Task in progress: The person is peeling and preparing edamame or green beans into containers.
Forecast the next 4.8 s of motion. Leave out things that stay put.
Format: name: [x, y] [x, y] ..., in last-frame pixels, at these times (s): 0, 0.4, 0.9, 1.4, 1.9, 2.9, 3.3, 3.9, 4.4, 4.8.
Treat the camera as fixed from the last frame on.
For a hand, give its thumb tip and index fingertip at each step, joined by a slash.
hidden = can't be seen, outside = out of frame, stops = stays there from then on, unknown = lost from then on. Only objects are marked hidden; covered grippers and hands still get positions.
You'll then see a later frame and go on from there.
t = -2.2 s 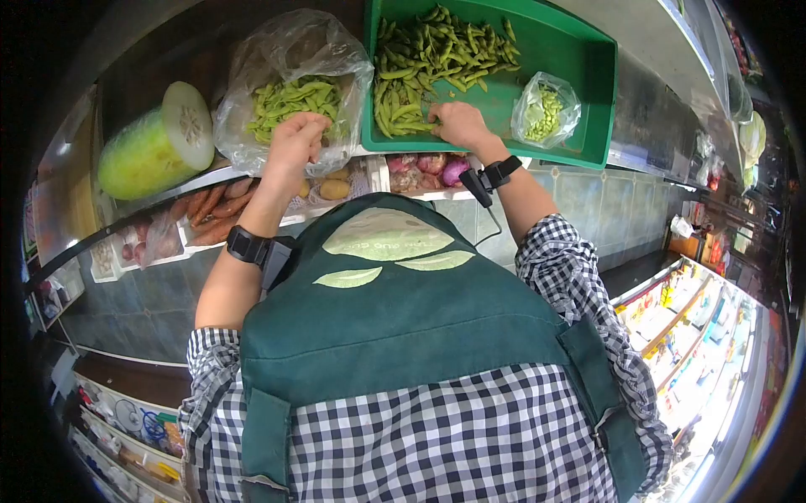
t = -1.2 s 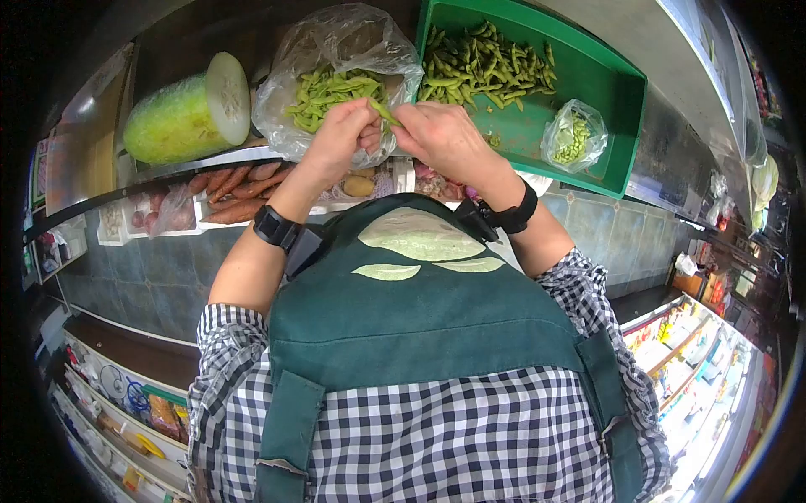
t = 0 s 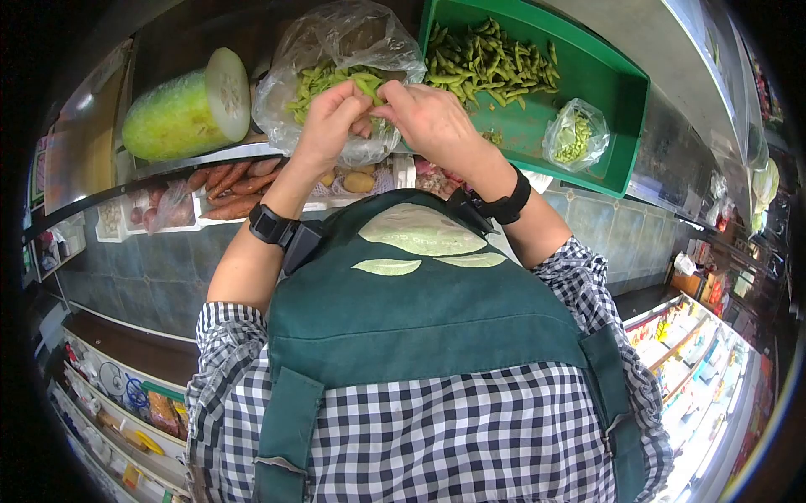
green edamame pod: [369, 92] [370, 94] [370, 96] [368, 100] [376, 97] [373, 105] [375, 120] [371, 123] [370, 114] [374, 103]
handful of shelled edamame beans: hidden hidden hidden hidden hidden hidden hidden hidden [395, 135] [436, 139]
left hand: [366, 95]/[368, 106] [374, 101]/[373, 111] [375, 108]/[373, 111] [366, 102]/[375, 107] [371, 103]/[367, 114] [363, 103]/[366, 118] [365, 120]/[371, 131] [363, 95]/[368, 109] [355, 92]/[359, 102] [357, 86]/[361, 96]
right hand: [380, 109]/[394, 98] [396, 113]/[401, 108] [402, 121]/[400, 113] [375, 117]/[389, 121] [387, 109]/[397, 105] [378, 108]/[390, 121] [371, 103]/[380, 129] [366, 104]/[362, 127] [383, 109]/[380, 120] [424, 112]/[410, 118]

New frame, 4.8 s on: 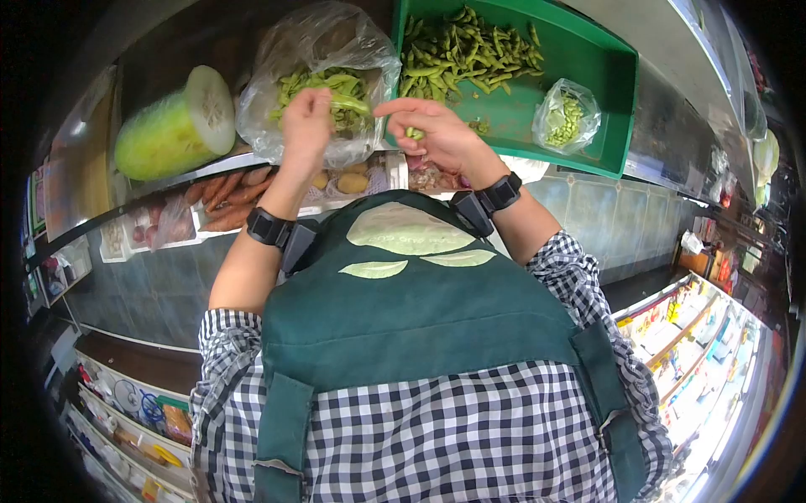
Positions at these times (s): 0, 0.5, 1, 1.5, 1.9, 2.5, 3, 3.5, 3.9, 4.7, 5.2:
green edamame pod: hidden hidden [426, 103] [355, 116] [324, 119] [301, 108] [343, 114] [343, 128] [351, 128] hidden hidden
handful of shelled edamame beans: [413, 133] hidden hidden hidden hidden hidden hidden hidden [376, 119] hidden hidden
left hand: [330, 88]/[336, 98] [331, 106]/[332, 93] [348, 116]/[352, 114] [352, 116]/[352, 121] [323, 122]/[326, 119] [296, 109]/[301, 107] [332, 115]/[338, 114] [332, 125]/[334, 131] [341, 112]/[346, 122] [336, 125]/[336, 105] [371, 120]/[376, 126]
right hand: [398, 107]/[385, 115] [420, 83]/[429, 85] [432, 102]/[434, 101] [378, 126]/[381, 120] [349, 129]/[348, 125] [323, 116]/[324, 108] [355, 103]/[356, 114] [346, 117]/[354, 127] [355, 121]/[365, 117] [479, 91]/[472, 96] [443, 99]/[452, 95]

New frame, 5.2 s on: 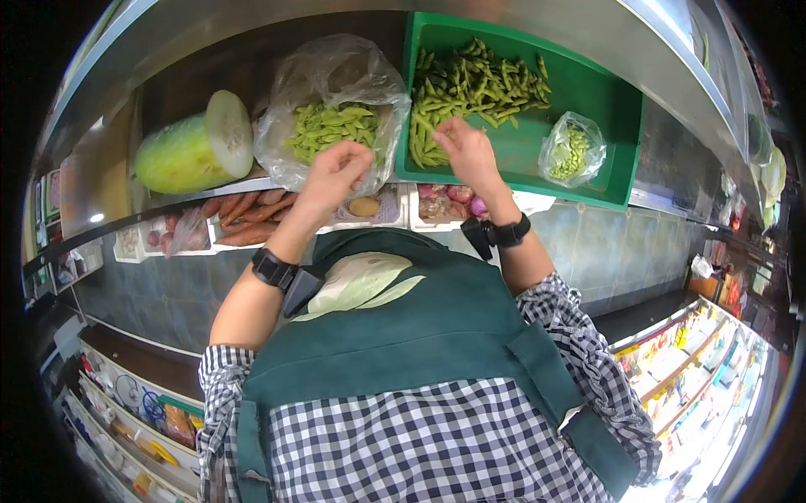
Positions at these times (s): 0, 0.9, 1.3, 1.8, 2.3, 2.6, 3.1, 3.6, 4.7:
green edamame pod: [428, 127] [341, 145] [342, 147] [334, 151] [348, 169] [351, 160] [357, 152] [350, 145] [357, 140]
handful of shelled edamame beans: hidden hidden hidden hidden hidden hidden hidden [366, 166] [387, 167]
left hand: [368, 153]/[373, 158] [337, 148]/[345, 154] [333, 145]/[338, 155] [328, 145]/[330, 154] [335, 160]/[338, 161] [337, 153]/[341, 153] [345, 139]/[349, 149] [332, 131]/[339, 142] [341, 128]/[348, 137]
right hand: [436, 133]/[445, 128] [355, 163]/[373, 158] [350, 165]/[369, 161] [340, 154]/[354, 165] [337, 147]/[347, 170] [345, 139]/[342, 161] [358, 133]/[352, 145] [354, 141]/[348, 146] [375, 150]/[363, 144]

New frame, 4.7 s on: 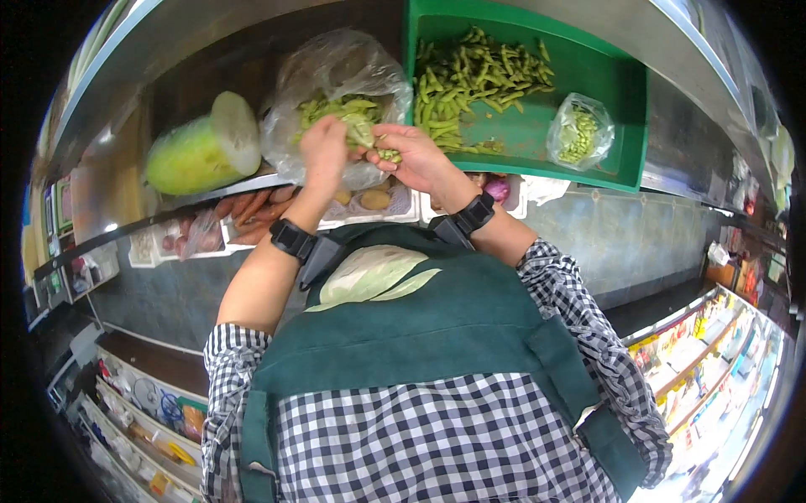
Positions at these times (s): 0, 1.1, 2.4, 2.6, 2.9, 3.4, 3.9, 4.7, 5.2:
green edamame pod: hidden hidden [367, 125] [363, 127] [360, 131] [357, 133] [355, 130] [353, 140] hidden
left hand: [342, 120]/[350, 129] [341, 146]/[344, 148] [362, 126]/[367, 120] [352, 128]/[359, 125] [350, 131]/[355, 131] [351, 133]/[355, 128] [347, 127]/[349, 127] [349, 135]/[348, 138] [340, 129]/[342, 132]
right hand: [377, 139]/[365, 134] [595, 110]/[596, 107] [377, 133]/[378, 120] [373, 129]/[371, 117] [378, 138]/[370, 125] [374, 144]/[368, 132] [368, 142]/[366, 134] [361, 142]/[352, 125] [409, 123]/[402, 121]

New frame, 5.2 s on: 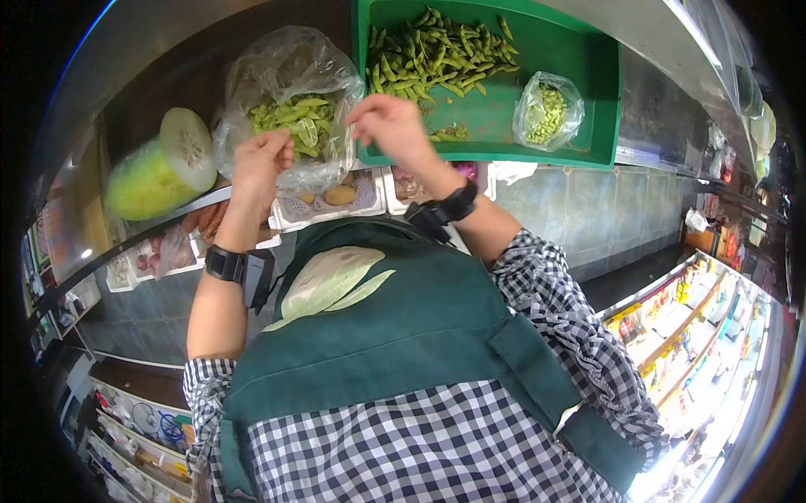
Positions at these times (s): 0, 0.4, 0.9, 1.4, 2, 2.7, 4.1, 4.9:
green edamame pod: hidden [429, 138] [418, 122] [296, 137] [289, 145] [302, 158] hidden hidden
green edamame pod: hidden hidden hidden hidden hidden hidden [435, 136] [346, 138]
left hand: [290, 132]/[293, 135] [309, 140]/[312, 128] [327, 146]/[330, 153] [286, 133]/[291, 142] [284, 140]/[285, 153] [286, 153]/[287, 165] [322, 146]/[326, 147] [325, 143]/[330, 156]
right hand: [359, 119]/[352, 117] [437, 135]/[439, 130] [420, 121]/[423, 115] [308, 143]/[320, 135] [314, 151]/[312, 146] [286, 140]/[304, 162] [440, 119]/[445, 117] [356, 139]/[361, 131]

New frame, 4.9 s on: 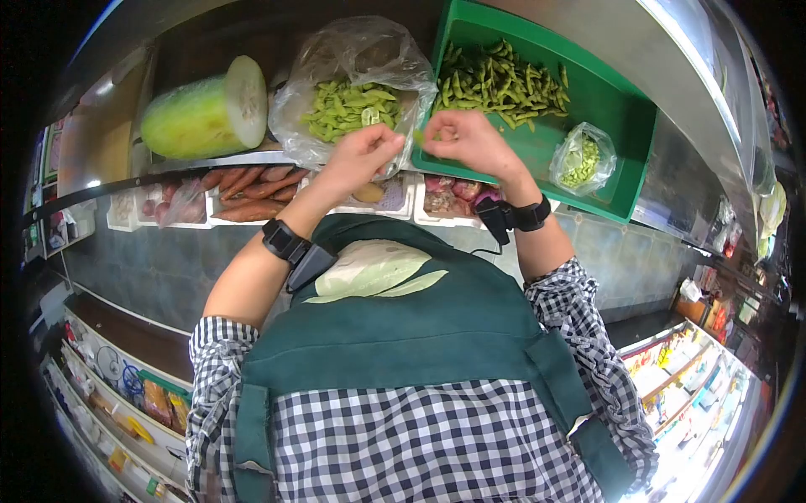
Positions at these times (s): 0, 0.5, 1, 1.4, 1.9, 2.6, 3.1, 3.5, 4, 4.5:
green edamame pod: [419, 137] [365, 126] [366, 127] [361, 125] [370, 122] [371, 145] [353, 128] [358, 121] [361, 121] [354, 118]
left hand: [401, 136]/[400, 149] [358, 125]/[363, 134] [362, 128]/[368, 139] [356, 124]/[356, 132] [357, 117]/[360, 123] [352, 130]/[351, 141] [338, 120]/[333, 133] [357, 124]/[353, 132] [359, 125]/[365, 136] [358, 118]/[365, 122]
right hand: [429, 141]/[433, 135] [376, 138]/[394, 136] [382, 139]/[396, 135] [368, 137]/[385, 137] [382, 118]/[377, 144] [366, 127]/[371, 143] [366, 133]/[360, 135] [370, 134]/[388, 133] [381, 137]/[388, 134] [362, 132]/[378, 139]

